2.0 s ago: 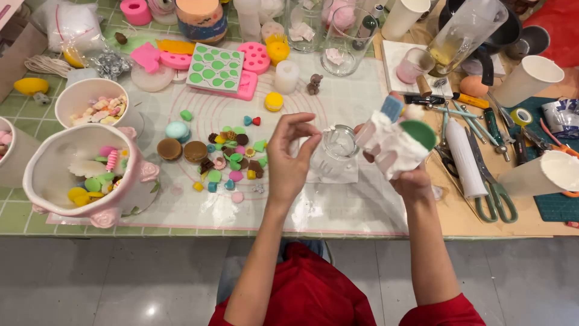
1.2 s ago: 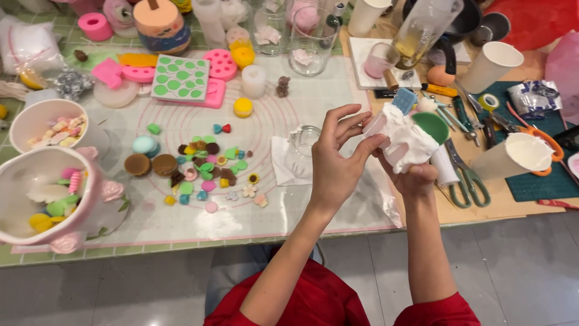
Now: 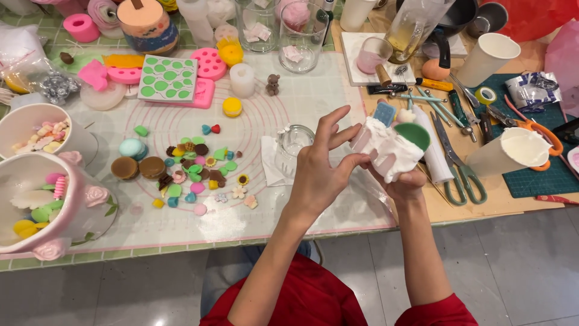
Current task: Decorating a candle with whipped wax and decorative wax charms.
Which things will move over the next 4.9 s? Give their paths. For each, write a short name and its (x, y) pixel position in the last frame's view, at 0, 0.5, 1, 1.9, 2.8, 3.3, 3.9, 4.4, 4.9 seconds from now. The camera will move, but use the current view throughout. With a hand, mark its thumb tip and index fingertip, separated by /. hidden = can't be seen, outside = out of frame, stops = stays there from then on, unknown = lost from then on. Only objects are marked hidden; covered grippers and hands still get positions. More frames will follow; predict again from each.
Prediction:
pink candle with whipped wax and charms: (390, 147) (394, 147) (394, 140) (388, 131) (364, 151) (356, 151) (361, 129) (360, 133) (358, 135)
left hand: (368, 156)/(346, 109) (364, 157)/(343, 117) (369, 176)/(354, 152) (350, 173)/(332, 154) (324, 163)/(297, 154) (316, 166)/(289, 154) (279, 163)/(270, 155) (335, 172)/(317, 162) (328, 174)/(307, 167)
right hand: (404, 177)/(388, 119) (408, 179)/(389, 105) (404, 173)/(389, 109) (371, 160)/(413, 106) (333, 168)/(413, 135) (325, 168)/(402, 135) (363, 161)/(349, 116) (353, 162)/(353, 131) (346, 161)/(360, 127)

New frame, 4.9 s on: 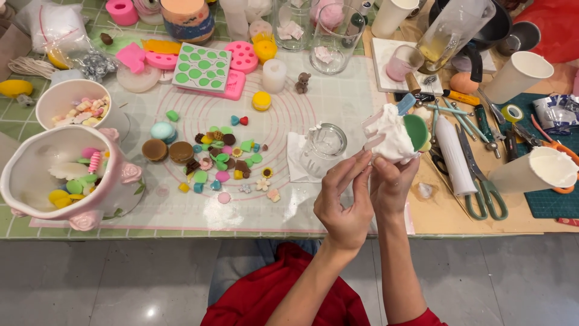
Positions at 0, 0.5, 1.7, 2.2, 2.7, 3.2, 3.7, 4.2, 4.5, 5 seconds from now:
pink candle with whipped wax and charms: (395, 134) (393, 136) (388, 136) (382, 134) (398, 134) (427, 139) (418, 146) (423, 145) (419, 147) (415, 148)
left hand: (366, 168)/(350, 158) (374, 163)/(328, 128) (366, 162)/(328, 135) (340, 155)/(319, 132) (377, 164)/(340, 148) (409, 198)/(393, 185) (394, 159)/(357, 117) (373, 163)/(371, 137) (373, 162)/(362, 133) (362, 147)/(344, 121)
right hand: (382, 158)/(397, 126) (381, 165)/(396, 128) (379, 168)/(418, 104) (346, 165)/(373, 120) (384, 177)/(384, 109) (444, 178)/(394, 112) (444, 184)/(381, 129) (448, 185)/(379, 123) (446, 185)/(375, 120) (439, 180)/(379, 114)

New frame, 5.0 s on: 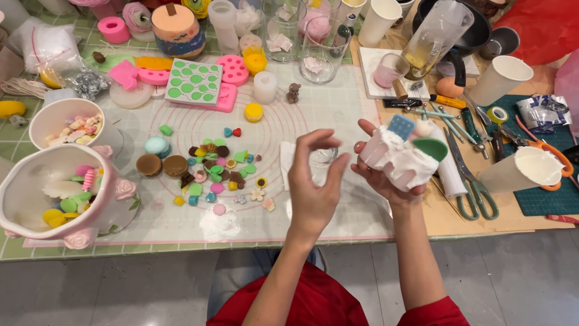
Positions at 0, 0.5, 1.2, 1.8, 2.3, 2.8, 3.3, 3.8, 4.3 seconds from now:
pink candle with whipped wax and charms: (401, 155) (398, 166) (391, 165) (383, 167) (381, 162) (377, 161) (371, 160) stops
left hand: (348, 156)/(330, 132) (370, 156)/(356, 119) (363, 156)/(352, 119) (365, 151)/(349, 118) (367, 150)/(345, 115) (366, 147)/(343, 114) (357, 139)/(336, 112) (368, 153)/(336, 113) (366, 151)/(337, 115)
right hand: (424, 185)/(365, 123) (415, 193)/(366, 128) (401, 198)/(368, 129) (390, 201)/(368, 127) (382, 198)/(366, 125) (374, 196)/(360, 126) (367, 197)/(363, 135) (375, 194)/(356, 126) (369, 195)/(359, 130)

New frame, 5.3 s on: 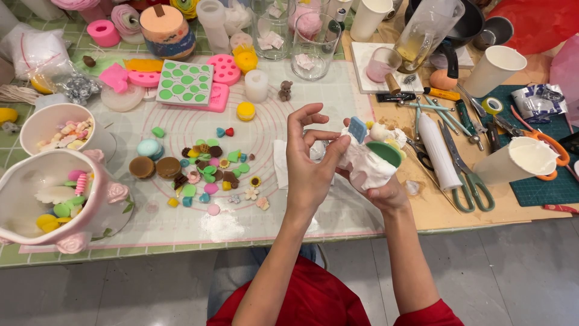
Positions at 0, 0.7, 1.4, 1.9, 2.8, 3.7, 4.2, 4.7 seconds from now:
left hand: (349, 142)/(319, 108) (357, 149)/(322, 110) (347, 137)/(319, 107) (344, 144)/(321, 111) (354, 155)/(324, 118) (363, 155)/(331, 116) (361, 157)/(333, 112) (358, 160)/(339, 112)
right hand: (369, 195)/(357, 123) (365, 194)/(347, 123) (364, 193)/(353, 128) (363, 195)/(353, 140) (372, 192)/(349, 124) stops

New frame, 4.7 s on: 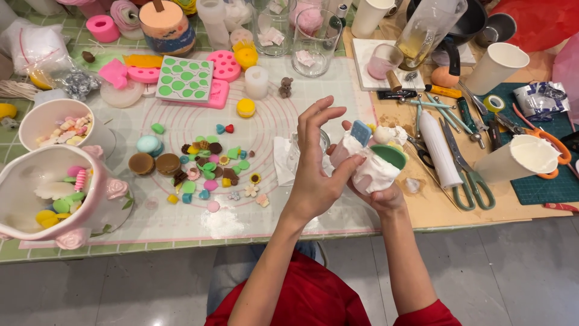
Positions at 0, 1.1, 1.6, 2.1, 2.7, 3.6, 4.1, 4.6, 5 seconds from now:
pink candle with whipped wax and charms: (369, 160) (378, 148) (376, 141) (371, 143) (368, 145) (358, 147) (362, 142) (366, 142) (388, 158)
left hand: (361, 159)/(342, 111) (344, 175)/(368, 156) (337, 178)/(343, 149) (339, 180)/(339, 148) (330, 182)/(340, 156) (322, 175)/(331, 150) (336, 181)/(326, 154) (335, 184)/(321, 163) (341, 203)/(335, 189)
right hand: (373, 196)/(354, 126) (384, 183)/(369, 117) (373, 176)/(360, 125) (349, 179)/(360, 131) (342, 176)/(381, 114) (335, 176)/(380, 117) (338, 168)/(400, 119) (356, 171)/(364, 133) (364, 186)/(384, 132)

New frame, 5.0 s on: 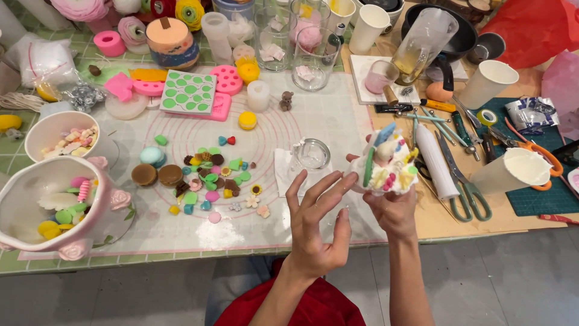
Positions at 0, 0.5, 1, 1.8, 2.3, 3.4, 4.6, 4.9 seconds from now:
pink candle with whipped wax and charms: (386, 168) (371, 151) (359, 146) (347, 144) (344, 142) (343, 142) (342, 144) (334, 144)
left hand: (343, 210)/(339, 195) (338, 202)/(320, 173) (329, 195)/(311, 165) (328, 191)/(323, 167) (326, 191)/(319, 170) (295, 156)/(289, 136) (284, 150)/(283, 148) (282, 143)/(282, 138)
right hand: (364, 195)/(382, 143) (341, 173)/(361, 137) (340, 173)/(364, 138) (330, 165)/(356, 139) (328, 161)/(354, 140) (325, 164)/(350, 139) (325, 164)/(351, 140) (314, 165)/(342, 140)

